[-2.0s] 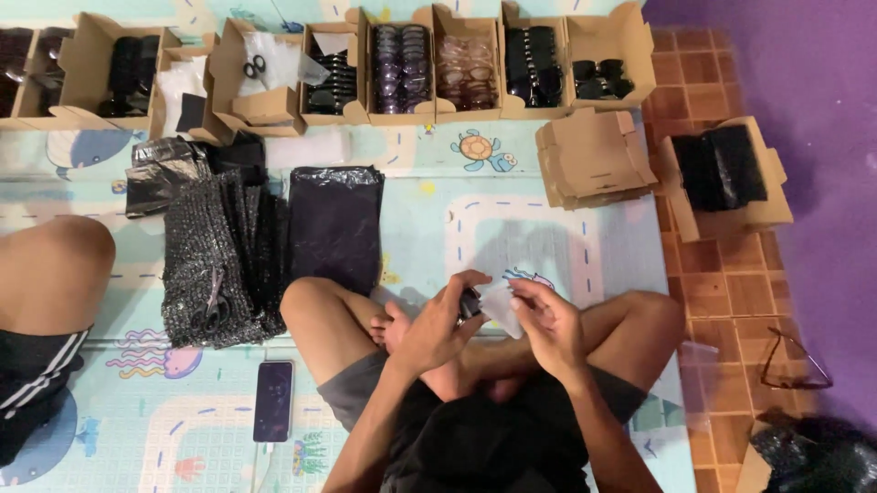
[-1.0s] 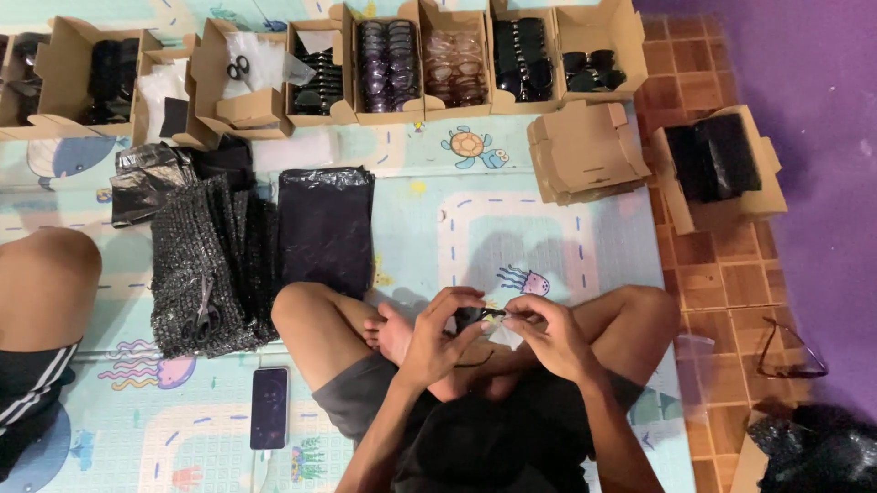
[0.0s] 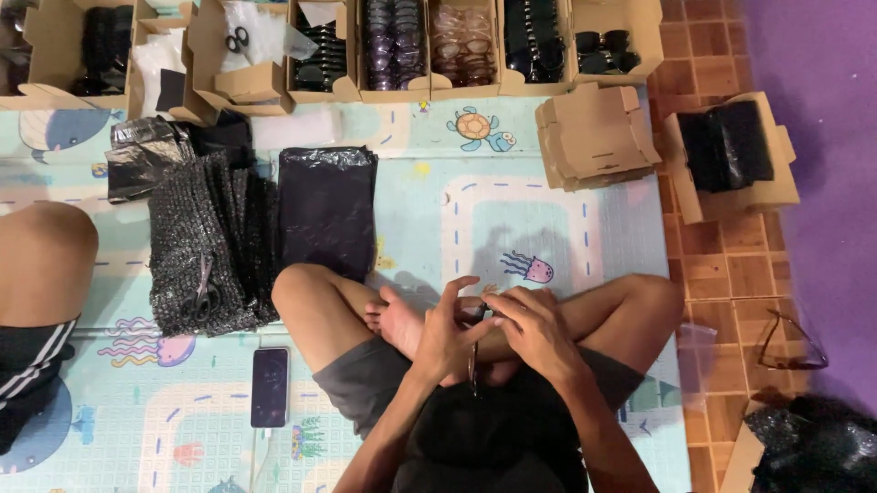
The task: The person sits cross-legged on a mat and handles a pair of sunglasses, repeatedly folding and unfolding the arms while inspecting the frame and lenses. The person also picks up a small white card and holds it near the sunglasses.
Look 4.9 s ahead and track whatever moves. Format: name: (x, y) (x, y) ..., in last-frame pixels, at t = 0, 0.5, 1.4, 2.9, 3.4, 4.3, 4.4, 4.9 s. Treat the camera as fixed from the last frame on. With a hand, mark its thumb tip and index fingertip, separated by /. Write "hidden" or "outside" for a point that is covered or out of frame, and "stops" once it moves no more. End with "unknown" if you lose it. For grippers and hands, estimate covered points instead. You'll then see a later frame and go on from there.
black sunglasses: (474, 329) (487, 323) (475, 314) (476, 310) (477, 311) (493, 308) stops
small white cloth: (493, 310) (513, 307) (495, 340) (539, 290) (503, 297) (546, 272) (552, 271) (602, 250)
left hand: (502, 322)/(477, 282) (503, 333)/(487, 292) (460, 315)/(495, 294) (483, 326)/(469, 286) (484, 320)/(477, 289) (471, 316)/(484, 309) (476, 321)/(486, 318) (485, 326)/(481, 320)
right hand: (492, 316)/(480, 303) (499, 296)/(504, 295) (490, 321)/(486, 324) (532, 283)/(525, 286) (510, 295)/(499, 298) (545, 279)/(540, 285) (548, 278)/(544, 282) (607, 251)/(601, 254)

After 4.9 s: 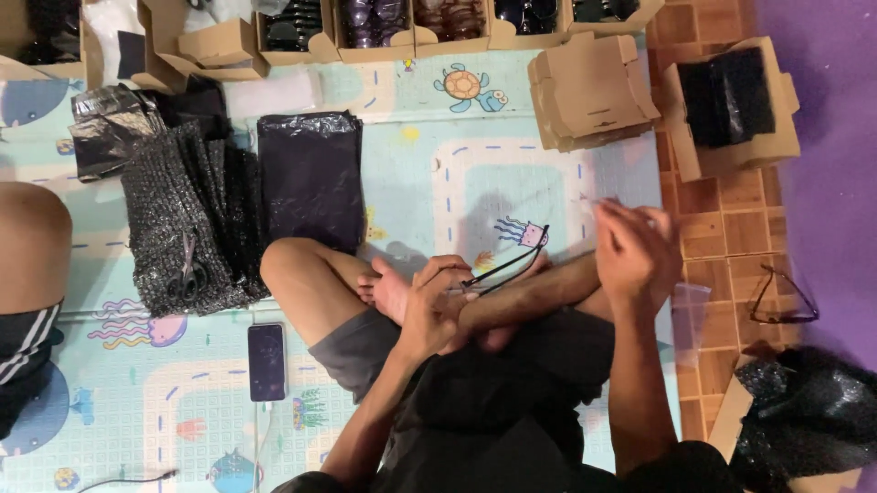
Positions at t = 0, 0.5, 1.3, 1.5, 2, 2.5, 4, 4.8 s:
black sunglasses: (486, 278) (469, 278) (468, 278) (465, 284) (464, 288) (462, 287) (466, 299) (470, 298)
small white cloth: (598, 207) (488, 276) (479, 261) (481, 266) (528, 250) (542, 248) (500, 294) (497, 285)
left hand: (477, 291)/(473, 285) (476, 282)/(477, 273) (474, 294)/(466, 239) (470, 295)/(469, 249) (468, 287)/(472, 254) (460, 271)/(466, 252) (484, 304)/(475, 258) (483, 307)/(476, 254)
right hand: (602, 208)/(596, 211) (502, 269)/(472, 253) (483, 268)/(477, 259) (487, 263)/(481, 260) (522, 247)/(523, 243) (539, 238)/(547, 230) (486, 287)/(475, 278) (474, 286)/(475, 277)

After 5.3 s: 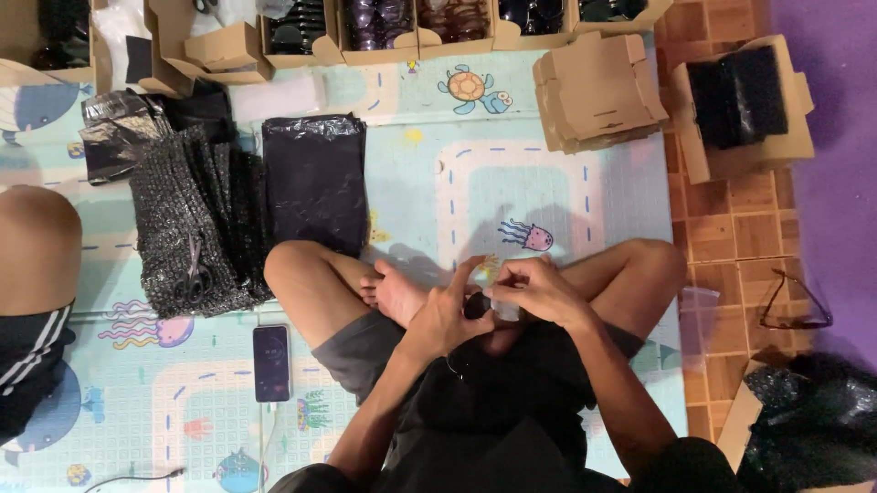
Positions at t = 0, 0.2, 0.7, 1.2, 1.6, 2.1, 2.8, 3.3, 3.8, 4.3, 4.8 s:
black sunglasses: (474, 307) (477, 309) (474, 310) (475, 303) (469, 306) (463, 310) (443, 294) (437, 275) (402, 253) (486, 265) (496, 276)
small white cloth: (506, 307) (505, 308) (507, 309) (510, 292) (493, 296) (479, 284) (513, 264) (453, 247) (430, 246) (509, 235) (522, 246)
left hand: (490, 318)/(482, 260) (497, 321)/(490, 263) (492, 323)/(485, 262) (485, 314)/(477, 262) (480, 301)/(466, 260) (470, 299)/(461, 263) (444, 278)/(434, 248) (453, 274)/(439, 248) (411, 256)/(416, 222) (497, 249)/(494, 221) (506, 262)/(495, 229)
right hand: (482, 294)/(493, 292) (486, 301)/(487, 296) (483, 301)/(491, 292) (498, 263)/(490, 277) (486, 288)/(482, 272) (491, 286)/(473, 279) (514, 268)/(500, 261) (451, 253)/(444, 231) (421, 248)/(426, 236) (497, 238)/(491, 226) (513, 249)/(508, 236)

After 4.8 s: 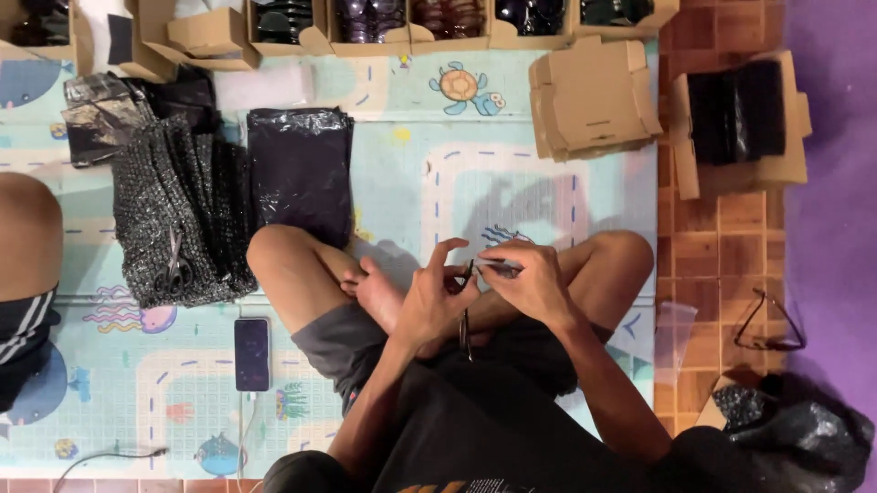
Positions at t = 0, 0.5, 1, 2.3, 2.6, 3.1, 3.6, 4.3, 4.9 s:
black sunglasses: (465, 294) (449, 292) (439, 298) (397, 274) (407, 269) (410, 265) (431, 280) (432, 279) (411, 272)
small white cloth: (493, 266) (470, 268) (478, 269) (526, 233) (513, 226) (545, 200) (450, 247) (496, 253) (517, 248)
left hand: (475, 282)/(467, 248) (464, 281)/(442, 258) (449, 284)/(433, 258) (400, 240)/(398, 231) (411, 237)/(419, 239) (412, 239)/(392, 225) (441, 265)/(423, 236) (439, 265)/(426, 242) (411, 245)/(400, 223)
right hand: (484, 267)/(479, 255) (469, 272)/(454, 256) (469, 266)/(458, 265) (504, 229)/(502, 220) (516, 212)/(517, 201) (554, 194)/(544, 182) (448, 246)/(433, 235) (483, 255)/(473, 247) (506, 246)/(502, 236)

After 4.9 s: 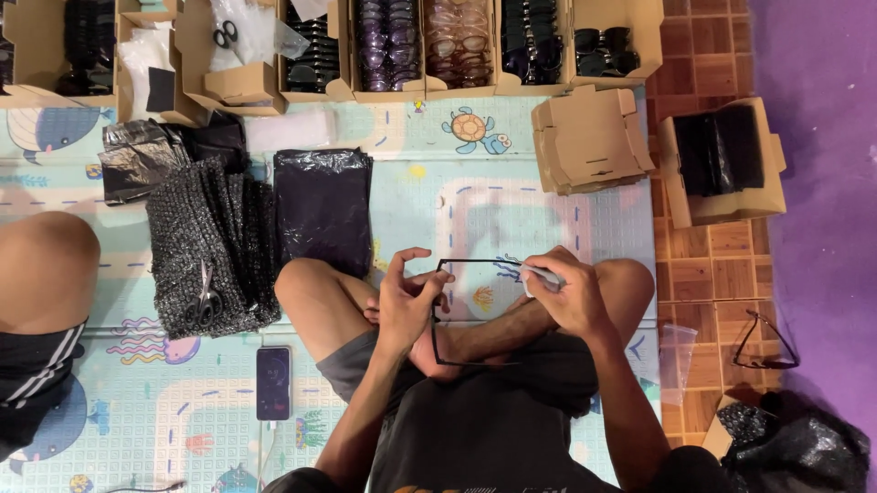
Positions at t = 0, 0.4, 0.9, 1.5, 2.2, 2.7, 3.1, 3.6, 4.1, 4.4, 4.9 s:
black sunglasses: (441, 301) (414, 292) (458, 311) (444, 306) (460, 306) (457, 306) (442, 304) (457, 305) (458, 312) (455, 311) (436, 308)
small white cloth: (537, 278) (558, 262) (470, 279) (515, 275) (491, 279) (497, 282) (525, 280) (497, 283) (485, 290) (493, 290) (522, 282)
left hand: (442, 276)/(431, 256) (408, 264)/(393, 246) (467, 290)/(444, 265) (447, 286)/(431, 263) (469, 290)/(461, 282) (464, 292)/(460, 284) (440, 284)/(438, 276) (467, 291)/(461, 286) (473, 300)/(468, 289) (466, 300)/(461, 291) (441, 285)/(438, 280)
right hand: (527, 276)/(523, 267) (546, 263)/(544, 251) (472, 282)/(457, 264) (510, 274)/(504, 264) (482, 280)/(480, 273) (485, 284)/(482, 280) (514, 279)/(514, 268) (492, 284)/(487, 281) (480, 290)/(474, 286) (485, 291)/(482, 290) (511, 282)/(510, 274)

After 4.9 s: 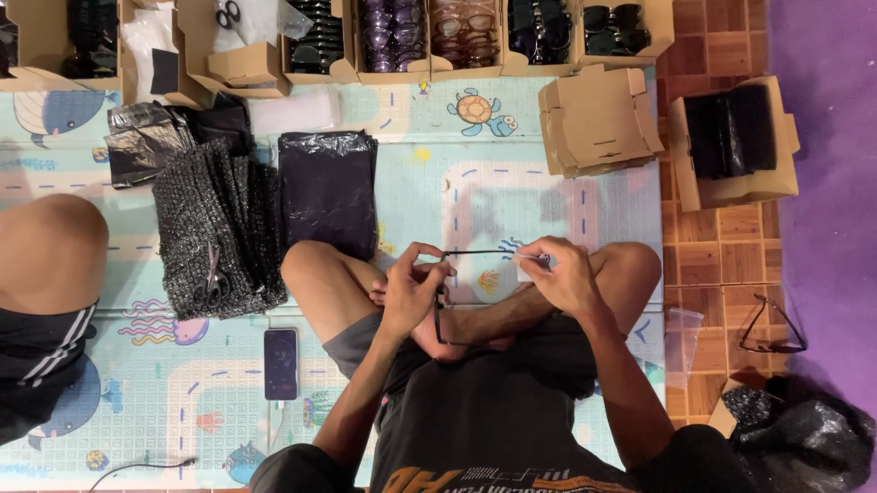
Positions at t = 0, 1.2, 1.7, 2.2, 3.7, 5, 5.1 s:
black sunglasses: (443, 288) (449, 286) (463, 294) (447, 290) (437, 269) (424, 262) (424, 262)
small white cloth: (529, 262) (519, 254) (488, 268) (514, 275) (534, 233) (455, 307) (456, 304)
left hand: (447, 264)/(445, 260) (451, 265)/(445, 257) (476, 280)/(471, 274) (453, 266)/(449, 264) (427, 245)/(422, 241) (413, 236)/(408, 234) (413, 235)/(407, 233)
right hand: (518, 262)/(517, 254) (504, 255)/(503, 245) (483, 273)/(480, 262) (500, 270)/(506, 256) (509, 259)/(521, 214) (459, 303)/(441, 284) (460, 294)/(440, 275)

